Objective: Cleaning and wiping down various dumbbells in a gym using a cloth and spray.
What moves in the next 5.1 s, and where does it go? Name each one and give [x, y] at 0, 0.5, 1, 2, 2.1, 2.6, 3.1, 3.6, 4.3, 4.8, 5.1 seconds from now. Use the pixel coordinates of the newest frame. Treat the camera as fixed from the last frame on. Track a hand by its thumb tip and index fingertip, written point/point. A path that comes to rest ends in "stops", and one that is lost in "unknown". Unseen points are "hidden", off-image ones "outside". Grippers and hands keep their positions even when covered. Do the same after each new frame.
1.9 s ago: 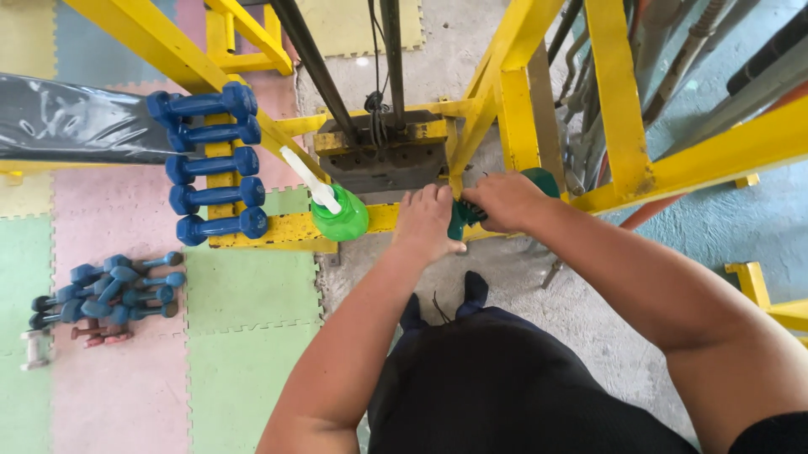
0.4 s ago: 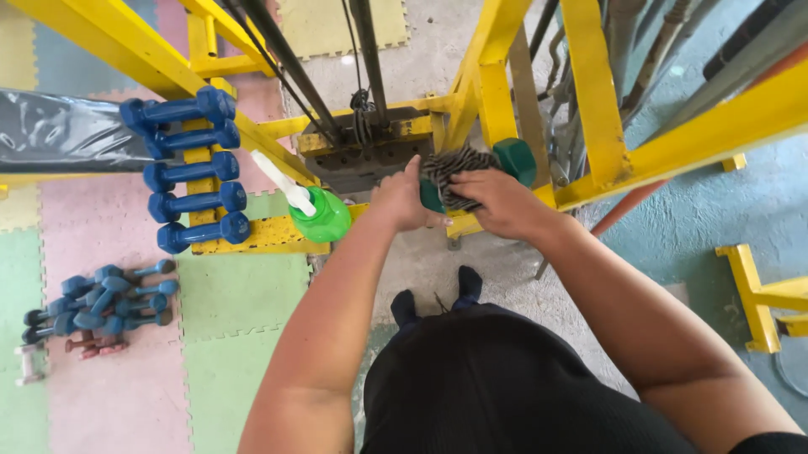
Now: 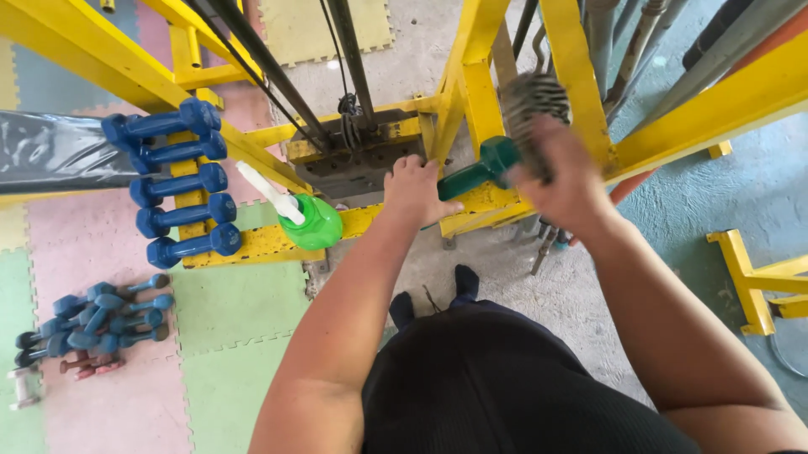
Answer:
dark green dumbbell: [465, 179] [468, 181] [464, 182] [468, 182] [469, 179] [468, 181] [461, 183] [471, 182] [440, 173] stops
grey and black striped cloth: [535, 116] [471, 148] [515, 176] [423, 200] [415, 182] [405, 185] [500, 202] hidden hidden [498, 135] [410, 163]
left hand: [459, 209]/[434, 158] [450, 206]/[437, 183] [457, 211]/[439, 167] [431, 238]/[406, 190] [425, 233]/[403, 197] [430, 235]/[401, 197] [443, 229]/[407, 182] [466, 219]/[431, 169] [450, 214]/[415, 137] [460, 204]/[410, 143] [460, 193]/[444, 154]
right hand: [515, 170]/[534, 122] [475, 150]/[476, 146] [522, 212]/[516, 192] [429, 245]/[415, 214] [411, 231]/[401, 199] [407, 203]/[404, 179] [509, 239]/[510, 207] [476, 200]/[461, 163] [440, 210]/[430, 187] [498, 195]/[494, 184] [398, 184]/[399, 136]

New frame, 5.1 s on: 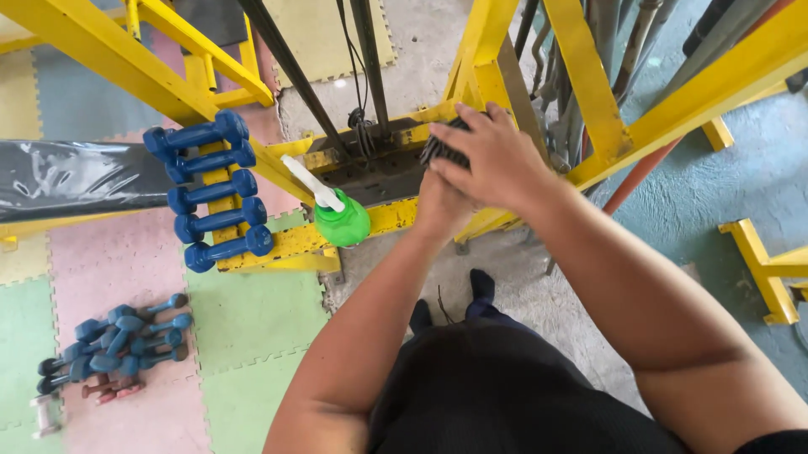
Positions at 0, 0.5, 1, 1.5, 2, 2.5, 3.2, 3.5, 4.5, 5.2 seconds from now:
dark green dumbbell: [470, 159] [475, 162] [471, 163] [456, 157] [461, 149] [469, 144] [474, 147] [469, 141] [462, 156] [464, 151]
grey and black striped cloth: [443, 146] [510, 162] [450, 125] [474, 124] [463, 118] [458, 93] [454, 100] [485, 130] [472, 123] [487, 135]
left hand: [488, 176]/[468, 144] [496, 194]/[452, 134] [497, 186]/[463, 132] [479, 174]/[429, 123] [486, 177]/[431, 117] [500, 166]/[434, 111] [493, 174]/[451, 110] [492, 171]/[438, 89] [484, 177]/[452, 110] [491, 185]/[429, 106]
right hand: [434, 166]/[431, 122] [521, 149]/[503, 148] [455, 121]/[452, 107] [527, 105]/[488, 99] [481, 135]/[453, 133] [493, 105]/[475, 87] [479, 95]/[456, 99] [497, 134]/[480, 125] [480, 137]/[484, 101] [499, 124]/[471, 126]

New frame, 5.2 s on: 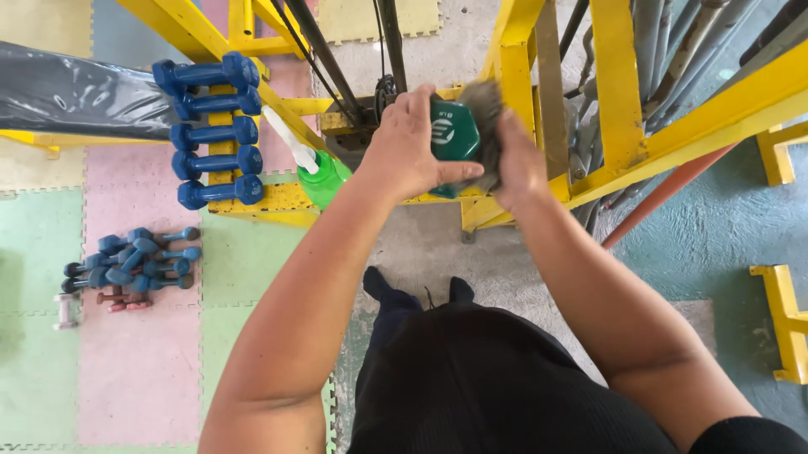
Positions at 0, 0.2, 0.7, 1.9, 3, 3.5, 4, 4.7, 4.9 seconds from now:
dark green dumbbell: [452, 139] [447, 139] [436, 135] [442, 164] [452, 152] [459, 155] [466, 159] [465, 195] [456, 224]
grey and black striped cloth: [485, 126] [462, 116] [457, 124] [444, 138] [456, 106] [436, 150] [468, 103] [475, 236] [473, 225]
left hand: [473, 179]/[424, 84] [473, 168]/[434, 94] [452, 171]/[436, 94] [466, 183]/[412, 89] [456, 198]/[447, 111] [476, 177]/[419, 103] [472, 197]/[424, 103] [462, 232]/[443, 154] [452, 272]/[444, 197]
right hand: [498, 116]/[470, 113] [494, 114]/[476, 88] [466, 138]/[471, 103] [453, 147]/[442, 109] [480, 114]/[459, 122] [464, 137]/[464, 89] [482, 111]/[453, 118] [482, 180]/[450, 181] [470, 178]/[451, 186]

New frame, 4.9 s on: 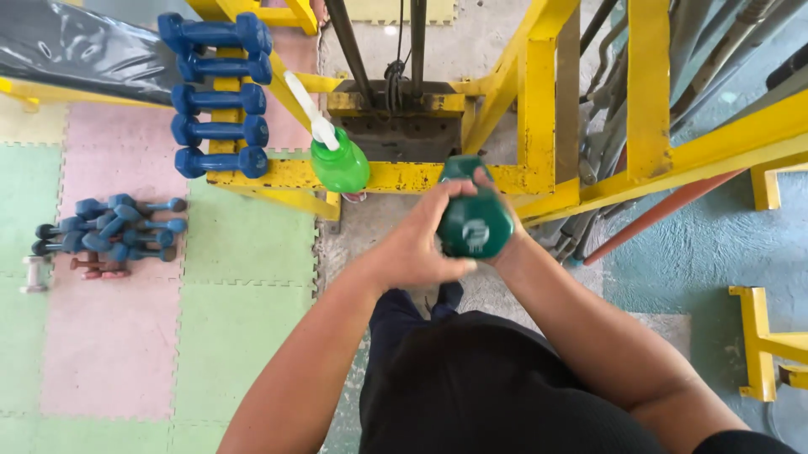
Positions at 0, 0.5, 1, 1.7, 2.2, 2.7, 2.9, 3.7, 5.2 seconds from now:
dark green dumbbell: [473, 214] [463, 212] [479, 141] hidden hidden [479, 136] [477, 145] [472, 148] [477, 137]
grey and black striped cloth: [485, 218] [483, 188] [471, 166] [448, 125] [499, 107] [455, 81] [484, 95] [465, 87] [534, 99]
left hand: [469, 264]/[469, 184] [478, 197]/[422, 133] [497, 176]/[450, 92] [495, 165]/[463, 102] [486, 134]/[476, 99] [497, 168]/[450, 105] [489, 184]/[453, 106] [484, 186]/[451, 110] [479, 174]/[466, 84]
right hand: [489, 169]/[469, 175] [457, 192]/[453, 193] [474, 165]/[471, 139] [440, 141]/[451, 82] [449, 140]/[469, 83] [481, 90]/[468, 99] [520, 111]/[500, 115] [493, 78]/[470, 87] [571, 88]/[545, 65]

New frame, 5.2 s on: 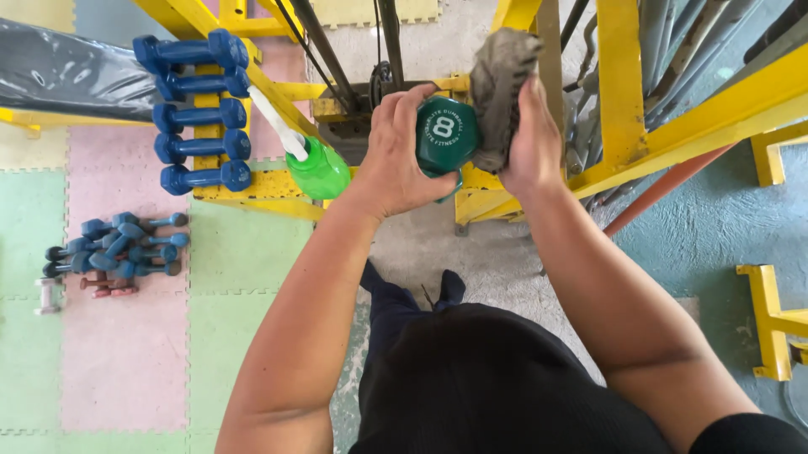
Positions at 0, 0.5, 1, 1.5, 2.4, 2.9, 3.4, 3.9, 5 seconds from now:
dark green dumbbell: [446, 137] [450, 140] [445, 140] [453, 144] [445, 152] [421, 139] [431, 127] [441, 129] [442, 132]
grey and black striped cloth: [500, 96] [449, 73] [432, 88] [436, 83] [428, 98] [445, 101] [460, 104] [463, 171] [476, 115]
left hand: [451, 174]/[429, 86] [446, 182]/[432, 75] [470, 178]/[403, 67] [485, 186]/[409, 77] [473, 188]/[398, 71] [445, 169]/[392, 76] [450, 143]/[396, 60] [475, 137]/[408, 66] [472, 131]/[417, 97]
right hand: [535, 82]/[508, 61] [473, 73]/[448, 86] [459, 84]/[441, 92] [448, 87]/[441, 88] [445, 88]/[424, 96] [440, 153]/[433, 146] [459, 157]/[467, 121] [462, 197]/[462, 167] [449, 164]/[450, 140]

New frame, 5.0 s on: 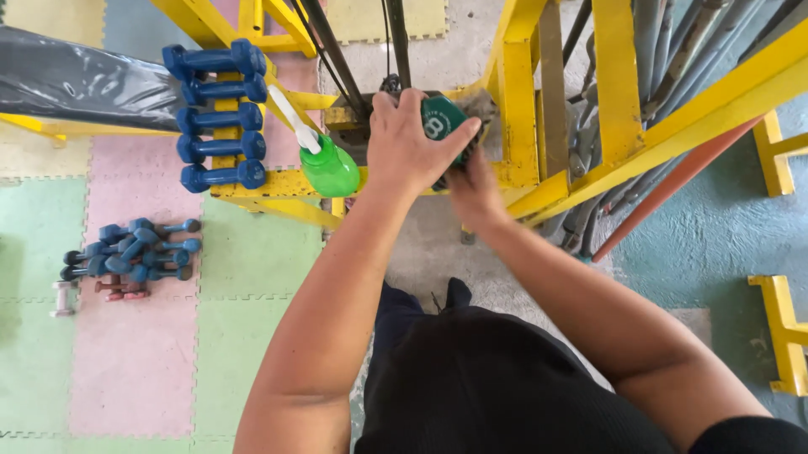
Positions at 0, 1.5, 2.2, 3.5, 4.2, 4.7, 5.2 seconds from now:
dark green dumbbell: [444, 131] [445, 118] [441, 101] [431, 129] [421, 190] [323, 363] outside
grey and black striped cloth: [477, 120] [452, 151] [441, 164] [512, 130] [508, 155] [508, 155] hidden
left hand: [472, 129]/[421, 99] [462, 88]/[417, 75] [465, 83]/[424, 75] [453, 95]/[414, 79] [431, 226]/[386, 171] [321, 395]/[304, 364] outside
right hand: [452, 166]/[453, 143] [435, 180]/[435, 157] [430, 145]/[442, 114] [498, 163]/[501, 118] [427, 189]/[416, 169] [342, 364]/[328, 353] outside

